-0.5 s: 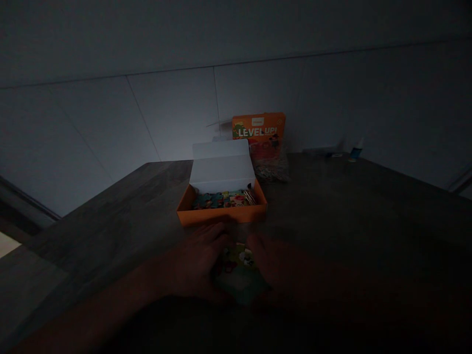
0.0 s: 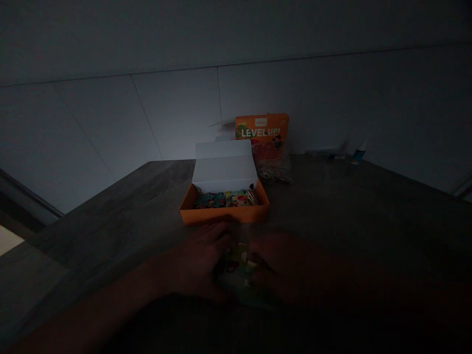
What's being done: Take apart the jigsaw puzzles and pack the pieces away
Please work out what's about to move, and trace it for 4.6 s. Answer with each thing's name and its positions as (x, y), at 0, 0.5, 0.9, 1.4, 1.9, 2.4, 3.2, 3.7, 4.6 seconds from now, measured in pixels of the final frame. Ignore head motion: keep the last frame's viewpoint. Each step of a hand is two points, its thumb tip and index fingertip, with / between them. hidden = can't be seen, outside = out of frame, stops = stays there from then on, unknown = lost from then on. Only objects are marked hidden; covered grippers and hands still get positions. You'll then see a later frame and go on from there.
small green jigsaw puzzle pieces: (241, 274) (244, 274) (241, 267) (242, 249) (233, 241) (230, 250) (233, 254) (234, 251) (233, 242)
left hand: (227, 306)/(240, 249) (232, 306)/(241, 248) (232, 292)/(239, 248) (232, 252)/(236, 250) (221, 223)/(219, 235) (223, 235)/(229, 233) (232, 273)/(241, 242) (235, 249)/(239, 232) (236, 260)/(237, 240)
right hand: (257, 273)/(256, 267) (264, 315)/(249, 268) (261, 302)/(247, 263) (269, 258)/(256, 249) (238, 257)/(240, 249) (233, 258)/(233, 240) (252, 262)/(233, 240) (246, 245)/(241, 237) (244, 253)/(237, 236)

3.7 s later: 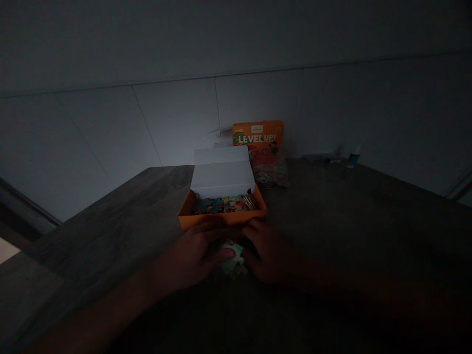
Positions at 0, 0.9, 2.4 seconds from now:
small green jigsaw puzzle pieces: (233, 257) (232, 247) (237, 252)
left hand: (234, 254)/(238, 237) (235, 266)/(235, 245) (237, 276)/(241, 246)
right hand: (244, 250)/(240, 242) (242, 258)/(236, 241) (240, 265)/(244, 250)

